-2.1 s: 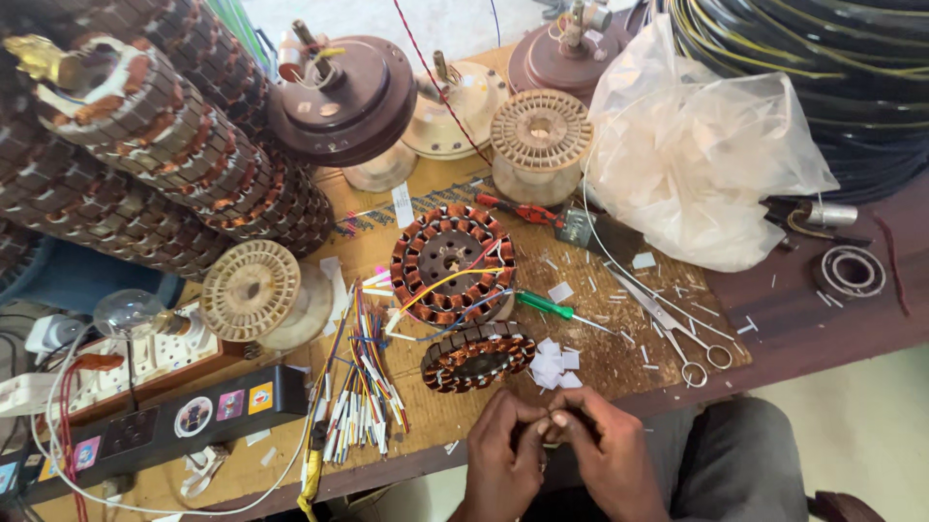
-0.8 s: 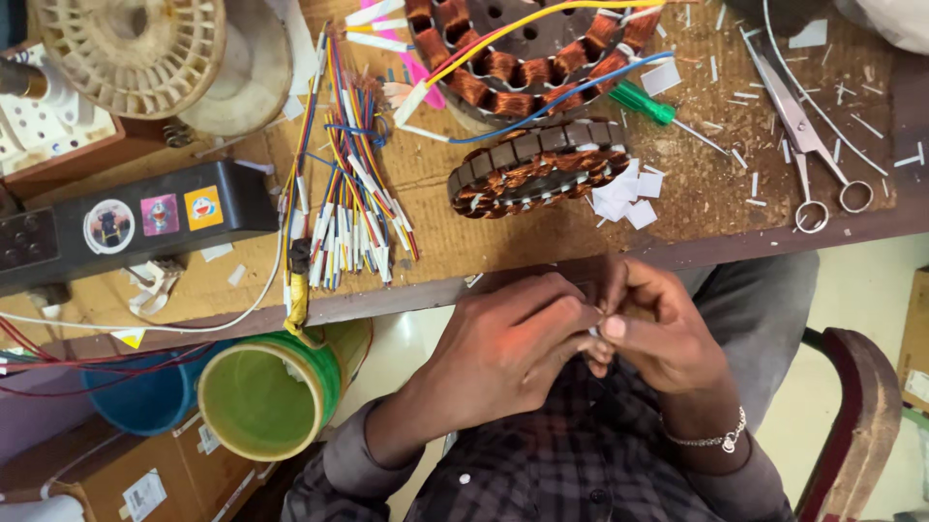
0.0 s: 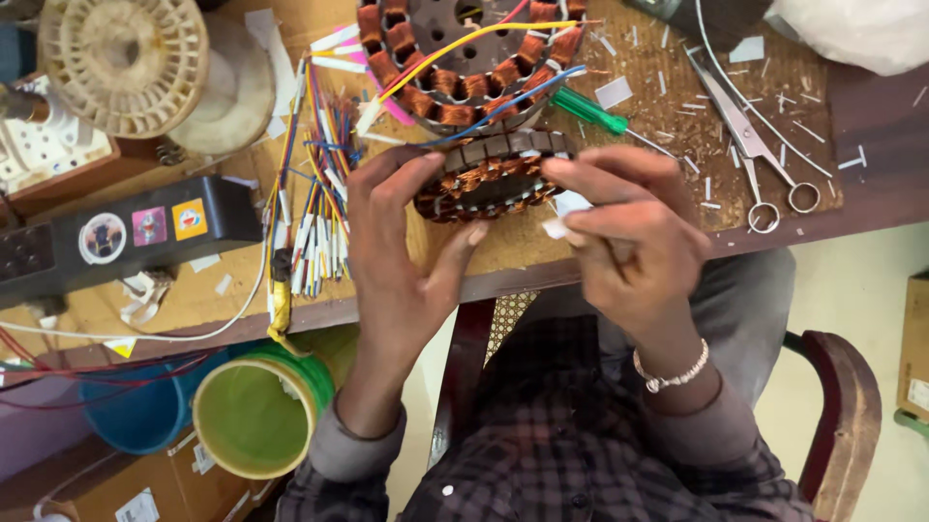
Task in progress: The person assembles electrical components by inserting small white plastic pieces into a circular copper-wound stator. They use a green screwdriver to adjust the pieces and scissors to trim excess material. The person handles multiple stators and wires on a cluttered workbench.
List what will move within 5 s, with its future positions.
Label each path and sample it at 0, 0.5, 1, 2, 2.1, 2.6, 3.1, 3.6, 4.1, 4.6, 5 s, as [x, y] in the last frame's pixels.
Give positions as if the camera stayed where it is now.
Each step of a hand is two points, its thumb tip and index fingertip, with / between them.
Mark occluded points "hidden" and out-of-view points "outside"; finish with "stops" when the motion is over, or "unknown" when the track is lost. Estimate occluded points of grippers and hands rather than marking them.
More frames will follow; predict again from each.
small copper-wound stator: [495, 175] [489, 184] [499, 223] [484, 228] [482, 231] [486, 221] [494, 221] [497, 219] [499, 217] [502, 222] [484, 228]
small white plastic piece: [556, 228] [513, 208] [536, 267] [511, 275] [534, 256] [514, 231] [529, 224] [578, 224] [534, 230] [525, 234] [521, 244]
left hand: [480, 224]/[430, 158] [502, 213]/[443, 156] [492, 254]/[472, 204] [486, 246]/[488, 203] [497, 244]/[492, 194] [508, 234]/[497, 184] [516, 239]/[507, 186] [511, 245]/[509, 189] [514, 241]/[511, 187] [516, 244]/[517, 190] [510, 249]/[500, 160]
right hand: [558, 215]/[585, 213] [524, 202]/[538, 204] [537, 258]/[563, 256] [517, 266]/[546, 259] [530, 249]/[557, 241] [540, 217]/[536, 215] [542, 211]/[550, 205] [572, 207]/[592, 211] [550, 213]/[554, 220] [545, 239]/[546, 226] [532, 250]/[542, 227]

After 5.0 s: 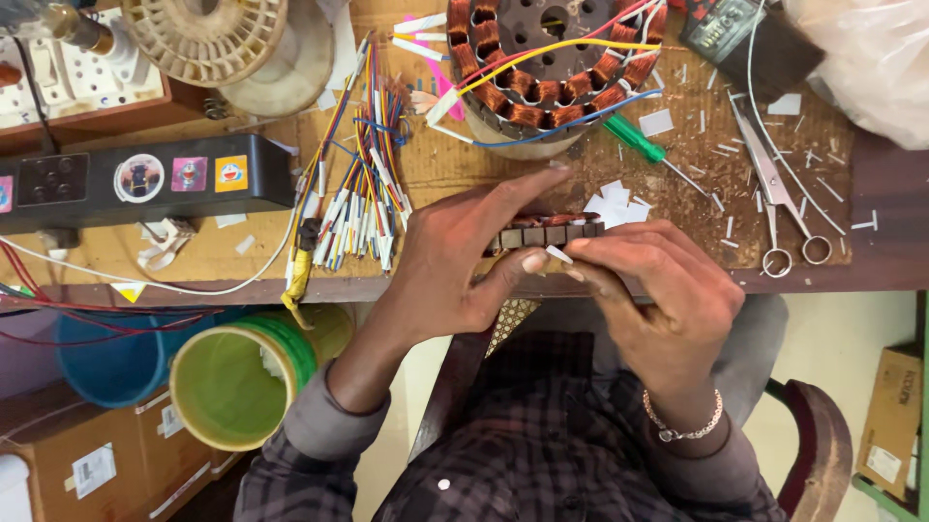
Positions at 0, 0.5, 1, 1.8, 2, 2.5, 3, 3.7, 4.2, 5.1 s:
small copper-wound stator: [537, 232] [530, 232] [548, 223] [565, 231] [564, 251] [549, 272] [530, 270] [526, 265] stops
small white plastic piece: [559, 254] [548, 250] [570, 235] [573, 263] [573, 270] [554, 293] [542, 314] [537, 306] [534, 308] hidden
left hand: [549, 257]/[557, 169] [535, 256]/[547, 194] [555, 255]/[560, 195] [558, 259]/[558, 218] [546, 280]/[564, 238] [553, 308]/[532, 242] [549, 318]/[512, 269] [541, 305]/[510, 263] [539, 310]/[507, 270] [540, 301]/[510, 269]
right hand: [567, 262]/[584, 242] [557, 249]/[569, 240] [585, 242]/[581, 234] [597, 246]/[592, 241] [581, 265]/[602, 249] [556, 292]/[576, 244] [541, 314]/[562, 259] [535, 300]/[559, 258] [532, 305]/[554, 266] [534, 294]/[554, 256]

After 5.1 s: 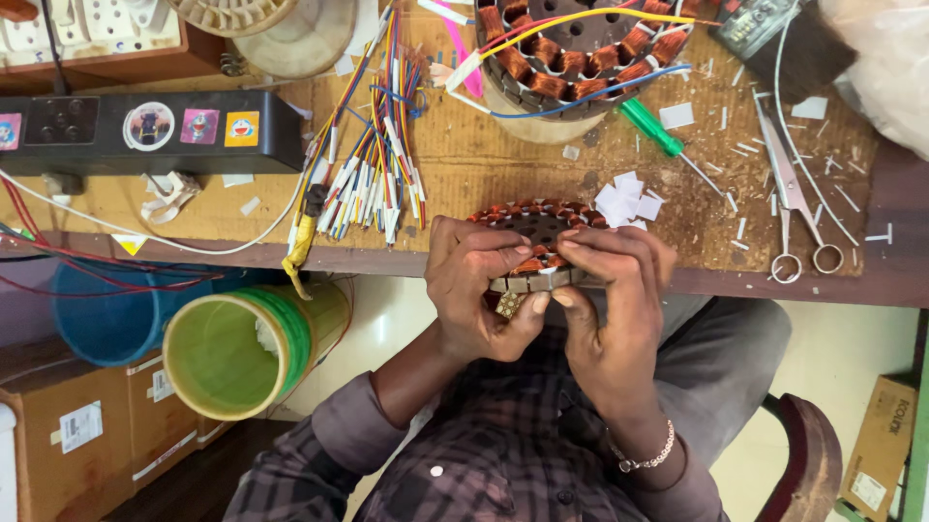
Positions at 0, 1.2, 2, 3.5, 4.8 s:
small copper-wound stator: [534, 246] [553, 243] [553, 249] [569, 230] [552, 224]
green screwdriver: [669, 145] [764, 240] [704, 309] [715, 268] [730, 277]
left hand: [549, 286]/[522, 251] [578, 294]/[537, 252] [582, 300]/[544, 250] [563, 261]/[583, 200] [553, 253]/[574, 191]
right hand: [544, 278]/[567, 241] [730, 272]/[753, 220] [640, 295]/[688, 271] [642, 248]/[689, 234] [641, 253]/[670, 239]

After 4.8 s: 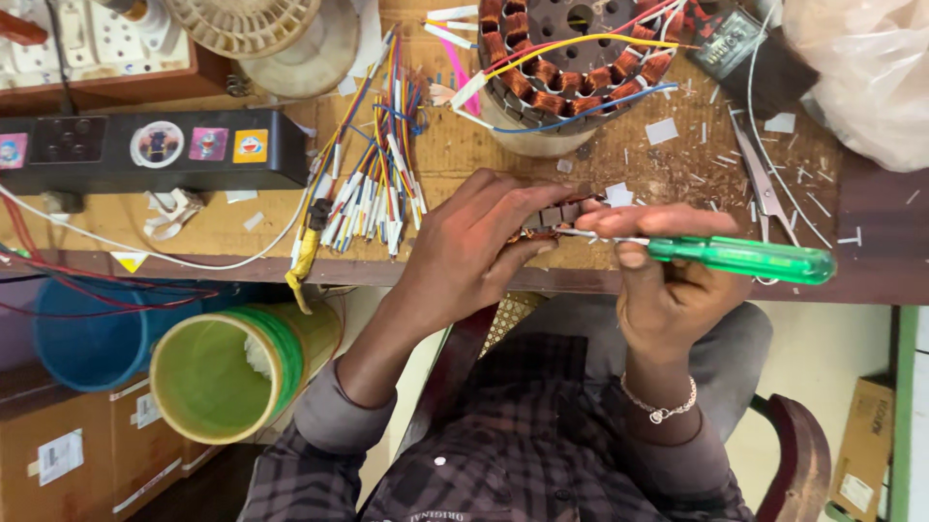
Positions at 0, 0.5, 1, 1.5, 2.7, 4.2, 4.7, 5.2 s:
small copper-wound stator: [543, 218] [543, 226] [544, 210] [553, 209] [533, 210] [563, 196] [552, 164] [571, 171]
green screwdriver: [704, 252] [669, 285] [699, 225] [647, 283] [621, 162] stops
metal scissors: [765, 191] [765, 191] [765, 191] [765, 191] [765, 191] [765, 191] [765, 191] [789, 193]
left hand: [545, 246]/[562, 186] [548, 249]/[569, 188] [550, 238]/[558, 181] [547, 235]/[564, 176] [528, 232]/[534, 180] [543, 217]/[518, 114] [546, 177]/[420, 57] [617, 302]/[629, 241]
right hand: [625, 239]/[650, 225] [598, 239]/[616, 231] [637, 219]/[658, 206] [603, 230]/[609, 225] [571, 222]/[559, 210] [734, 271]/[718, 265] [781, 289]/[762, 283] [800, 259]/[838, 259]

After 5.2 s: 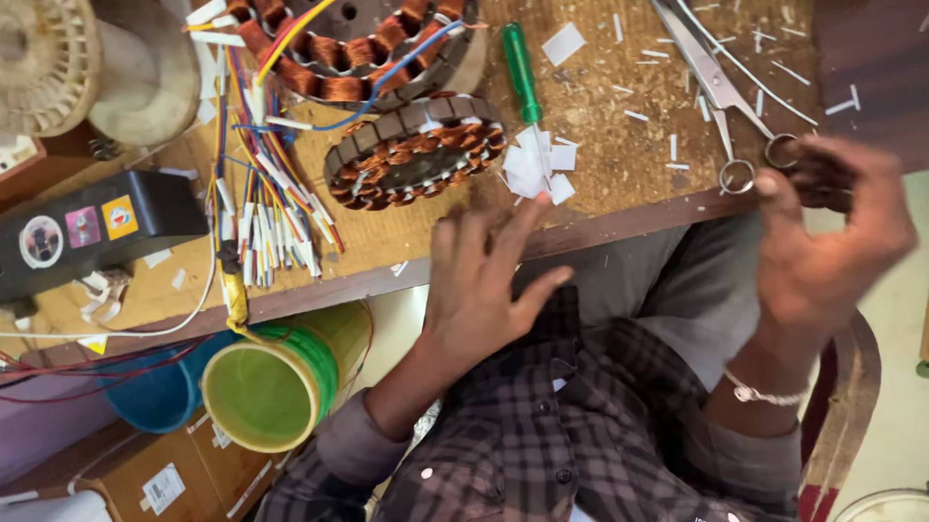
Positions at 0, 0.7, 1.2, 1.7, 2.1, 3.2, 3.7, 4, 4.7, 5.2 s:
metal scissors: [720, 91] [727, 186] [727, 301] [644, 313] [575, 328] [578, 324] [576, 323] [572, 318] [646, 297] [673, 270]
small white plastic piece: hidden [536, 246] [496, 308] [557, 296] [550, 271] [548, 254] [544, 253] [536, 249] [526, 251] [574, 296]
left hand: [554, 274]/[538, 207] [522, 250]/[526, 239] [488, 309]/[494, 301] [543, 293]/[550, 282] [542, 264]/[547, 255] [542, 241]/[548, 238] [536, 242]/[543, 239] [529, 237]/[535, 239] [510, 248]/[516, 241] [561, 290]/[574, 276]
right hand: [755, 168]/[804, 154] [726, 260]/[779, 187] [659, 316]/[670, 299] [616, 405]/[604, 344] [578, 419]/[558, 368] [582, 409]/[563, 362] [583, 410]/[563, 364] [580, 393]/[562, 362] [613, 383]/[590, 325] [615, 343]/[606, 302]

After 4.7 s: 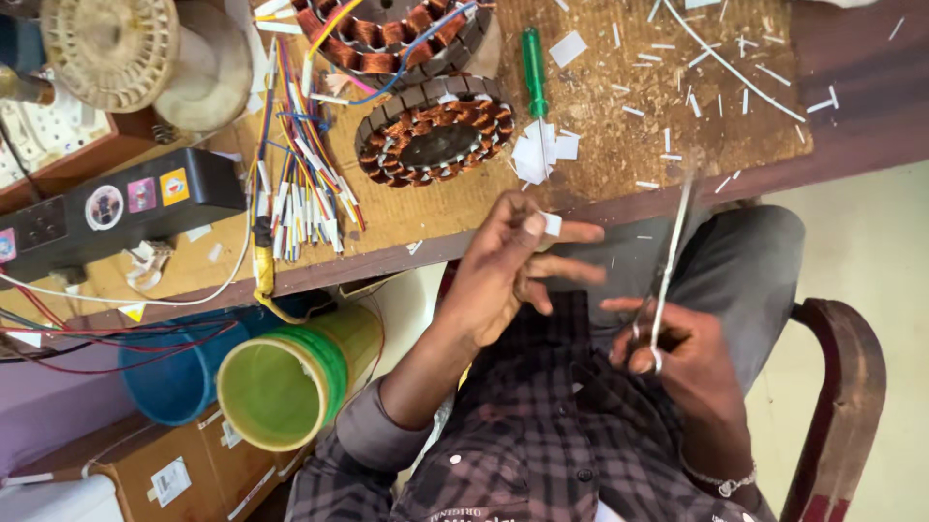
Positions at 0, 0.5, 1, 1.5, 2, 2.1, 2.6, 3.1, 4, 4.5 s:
metal scissors: [666, 278] [699, 255] [631, 295] [629, 292] [622, 293] [617, 291] [649, 277] [759, 58] [755, 41] [755, 41]
small white plastic piece: [550, 223] [595, 269] [612, 233] [617, 233] [606, 234] [603, 232] [589, 214] [572, 258] [586, 233] [596, 216]
left hand: [535, 218]/[541, 215] [582, 261]/[595, 250] [607, 224]/[611, 223] [603, 227]/[611, 224] [598, 226]/[599, 227] [599, 222]/[600, 223] [577, 218]/[589, 201] [552, 261]/[565, 253] [620, 235]/[622, 233] [586, 214]/[585, 214]
right hand: [630, 363]/[610, 313] [634, 329]/[627, 291] [607, 400]/[585, 339] [602, 399]/[584, 338] [596, 396]/[583, 342] [590, 396]/[579, 344] [616, 346]/[612, 316] [782, 133]/[807, 83] [632, 247]/[647, 228] [613, 228]/[621, 202]

